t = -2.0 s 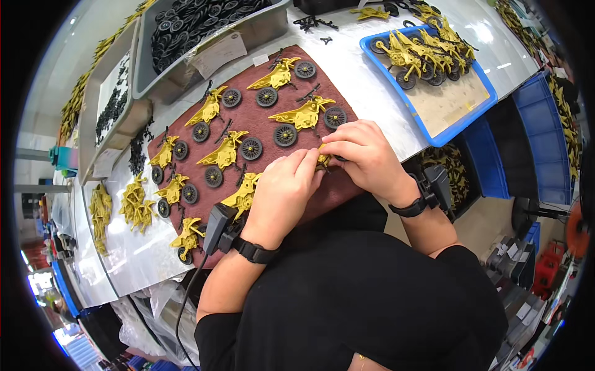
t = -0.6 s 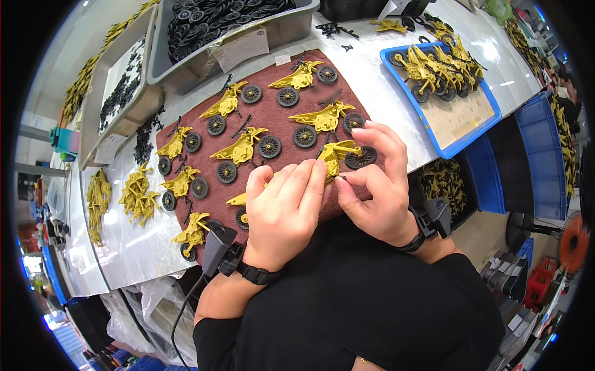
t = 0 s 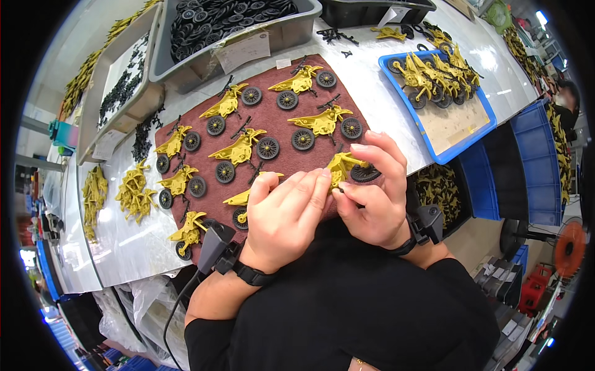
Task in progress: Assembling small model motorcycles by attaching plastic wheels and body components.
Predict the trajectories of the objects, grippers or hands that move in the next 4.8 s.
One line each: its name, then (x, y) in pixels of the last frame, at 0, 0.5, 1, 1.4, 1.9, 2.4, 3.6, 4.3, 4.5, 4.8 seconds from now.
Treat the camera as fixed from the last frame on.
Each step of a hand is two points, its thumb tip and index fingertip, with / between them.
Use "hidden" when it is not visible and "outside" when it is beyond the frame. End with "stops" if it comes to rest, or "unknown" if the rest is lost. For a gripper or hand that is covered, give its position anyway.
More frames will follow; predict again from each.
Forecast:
yellow toy motorcycle: (338, 171) (338, 190) (329, 176) (328, 171) (322, 183) (349, 173) hidden (319, 171) stops
yellow motorcycle body shell: hidden hidden hidden hidden hidden hidden (166, 166) (186, 179) stops
left hand: (322, 198)/(326, 173) (318, 205)/(333, 184) (306, 198)/(324, 185) (330, 209)/(310, 153) (316, 196)/(311, 180) (159, 192)/(155, 183) (159, 179)/(158, 168) (183, 195)/(175, 175) stops
right hand: (335, 190)/(350, 186) (346, 196)/(350, 176) (353, 162)/(358, 129) (347, 179)/(341, 156) (349, 180)/(337, 161) (365, 153)/(376, 128) (178, 167)/(176, 152) (191, 175)/(196, 159) (195, 177)/(199, 159) (200, 181)/(199, 163)

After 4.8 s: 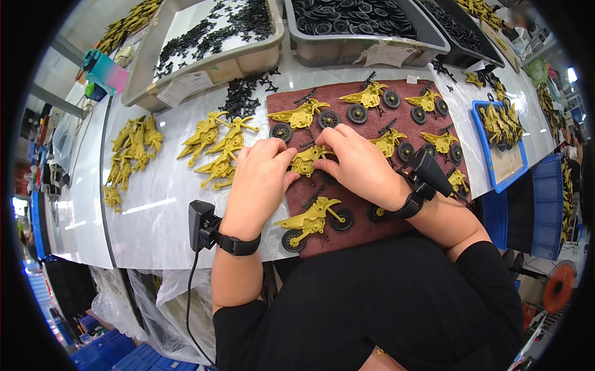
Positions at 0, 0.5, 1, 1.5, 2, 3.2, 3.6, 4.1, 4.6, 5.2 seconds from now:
yellow toy motorcycle: (306, 161) (310, 163) (306, 149) (307, 152) (313, 153) (327, 153) (343, 167) (368, 208) (358, 185) (332, 203)
yellow motorcycle body shell: (305, 160) (309, 163) (305, 149) (306, 152) (313, 153) (327, 156) (343, 169) (367, 207) (357, 184) (330, 205)
left hand: (293, 177)/(295, 152) (293, 176)/(297, 151) (298, 161)/(299, 140) (303, 167)/(297, 152) (305, 170)/(300, 158) (315, 171)/(311, 157) (339, 180)/(338, 160) (353, 225)/(368, 201) (340, 212)/(349, 194) (326, 220)/(326, 194)
right hand: (320, 164)/(324, 145) (322, 175)/(313, 152) (318, 158)/(311, 143) (321, 151)/(316, 149) (320, 172)/(326, 153) (338, 166)/(337, 132) (355, 178)/(354, 152) (383, 207)/(383, 192) (393, 177)/(368, 157) (364, 200)/(353, 179)

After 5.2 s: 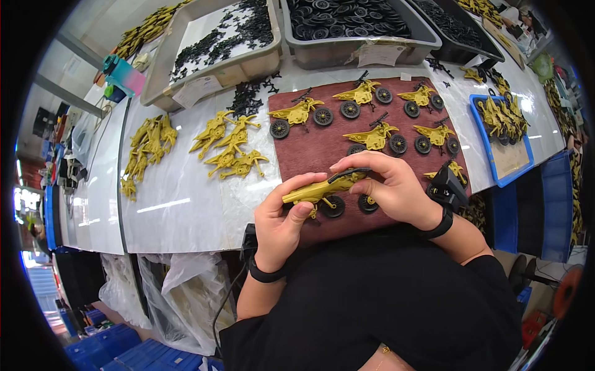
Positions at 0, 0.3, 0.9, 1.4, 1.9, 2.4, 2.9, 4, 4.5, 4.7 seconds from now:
yellow toy motorcycle: (321, 189) (313, 185) (321, 176) stops
yellow toy motorcycle: (373, 138) (373, 138) (373, 138) (373, 138) (377, 136) (376, 138) (375, 139) (399, 174) (403, 182) (400, 185)
yellow motorcycle body shell: (319, 191) (313, 187) (321, 176) stops
yellow motorcycle body shell: (224, 160) (224, 160) (225, 157) (383, 134) (377, 134) (376, 136) (375, 137) (401, 177) (404, 186) (401, 189)
left hand: (311, 201)/(314, 180) (292, 187)/(297, 172) (231, 172)/(218, 147) (370, 156)/(377, 125) (364, 153)/(365, 132) (362, 157)/(362, 137) (365, 160)/(363, 139) (392, 187)/(393, 160) (395, 197)/(398, 172) (393, 200)/(397, 175)
right hand: (351, 187)/(338, 166) (340, 185)/(328, 160) (348, 165)/(349, 143) (381, 133)/(381, 124) (379, 138)/(385, 120) (378, 140)/(384, 124) (376, 139)/(386, 126) (404, 182)/(406, 146) (408, 195)/(415, 159) (404, 192)/(411, 166)

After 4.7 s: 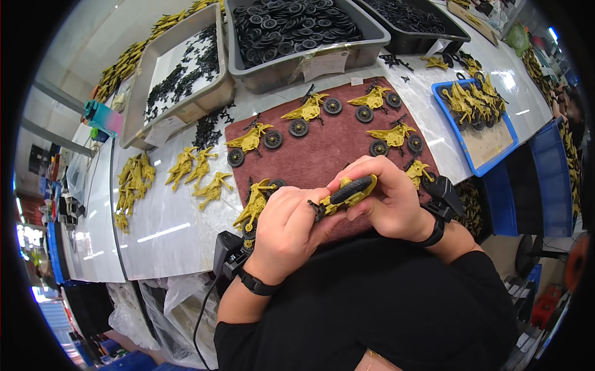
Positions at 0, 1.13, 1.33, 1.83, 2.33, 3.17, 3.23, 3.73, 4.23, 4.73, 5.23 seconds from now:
yellow toy motorcycle: (333, 201) (330, 172) (331, 172) (336, 178) (342, 179) (334, 190) (321, 179) (320, 191) (314, 188) (309, 153) (316, 146)
yellow motorcycle body shell: (335, 205) (330, 172) (331, 172) (336, 178) (342, 179) (334, 190) (321, 179) (320, 194) (314, 190) (309, 153) (316, 146)
yellow motorcycle body shell: (213, 188) (213, 188) (213, 188) (213, 188) (213, 188) (213, 188) (213, 188) (213, 188) (213, 188) (216, 189) (215, 206)
left hand: (336, 215)/(328, 191) (322, 201)/(325, 173) (325, 208)/(330, 179) (326, 212)/(333, 186) (331, 211)/(333, 188) (323, 211)/(326, 190) (318, 209)/(324, 192) (323, 226)/(276, 161) (301, 198)/(298, 182) (217, 203)/(208, 183) (214, 199)/(201, 179)
right hand: (344, 205)/(342, 180) (345, 201)/(356, 188) (348, 198)/(358, 193) (351, 204)/(356, 200) (346, 205)/(355, 197) (341, 191)/(335, 173) (350, 174)/(341, 155) (336, 202)/(331, 173) (328, 192)/(323, 166) (318, 147)/(332, 145) (377, 120)/(380, 109)

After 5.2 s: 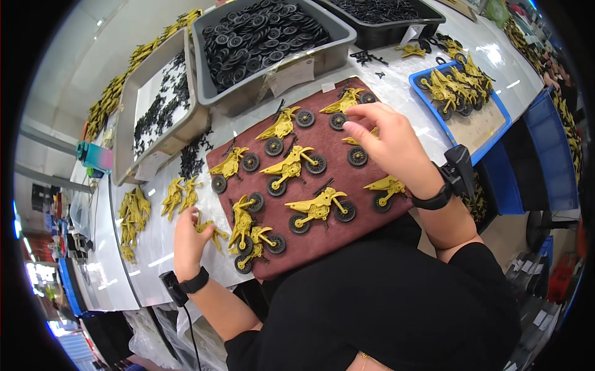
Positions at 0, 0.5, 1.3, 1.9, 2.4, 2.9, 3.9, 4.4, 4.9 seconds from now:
yellow toy motorcycle: (364, 142) (364, 142) (364, 142) (364, 142) (364, 142) (373, 142) (375, 139) (377, 138) (378, 136)
yellow toy motorcycle: (318, 206) (318, 206) (318, 206) (333, 220) (327, 211) stops
yellow motorcycle body shell: (210, 231) (203, 230) (350, 200) (358, 215) (389, 185) (383, 136) stops
left hand: (208, 225)/(192, 208) (198, 223)/(181, 204) (352, 127)/(360, 110) (330, 233)/(354, 221) (349, 197)/(366, 186) (366, 153)/(368, 129) (362, 157)/(363, 135) (361, 157)/(364, 138) (363, 152)/(362, 138)
right hand: (346, 129)/(350, 116) (391, 115)/(384, 107) (371, 122)/(362, 119) (367, 208)/(360, 202) (398, 175)/(373, 168) (378, 136)/(383, 131) (373, 138)/(382, 126) (373, 140)/(384, 126) (383, 156)/(379, 120)

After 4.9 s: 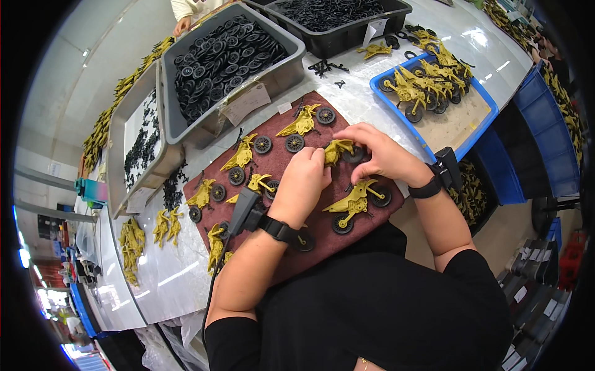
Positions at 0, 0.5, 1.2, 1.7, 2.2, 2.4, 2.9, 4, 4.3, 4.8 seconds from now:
yellow toy motorcycle: (334, 153) (331, 169) (306, 198) (283, 207) (268, 204) (307, 185) (245, 205) stops
yellow toy motorcycle: (202, 195) (202, 195) (202, 195) (202, 195) (202, 195) (202, 195) (202, 195) (212, 187) stops
yellow motorcycle body shell: (334, 153) (333, 171) (306, 198) (284, 210) (266, 205) (306, 186) (245, 205) stops
yellow motorcycle body shell: hidden (158, 226) (158, 226) (158, 226) (158, 226) (158, 226) (165, 215) (206, 189) stops
left hand: (326, 169)/(323, 155) (324, 186)/(322, 165) (314, 212)/(299, 172) (278, 207)/(274, 186) (275, 209)/(255, 182) (195, 223)/(182, 211) (174, 225)/(162, 213) (214, 200)/(207, 188) (215, 200)/(208, 188) (220, 200)/(210, 191)
right hand: (346, 171)/(339, 133) (342, 178)/(332, 155) (337, 197)/(328, 184) (327, 198)/(316, 166) (323, 178)/(318, 162) (341, 155)/(351, 142) (303, 158)/(305, 139) (218, 182)/(222, 172) (221, 184)/(221, 171) (224, 189)/(224, 174)

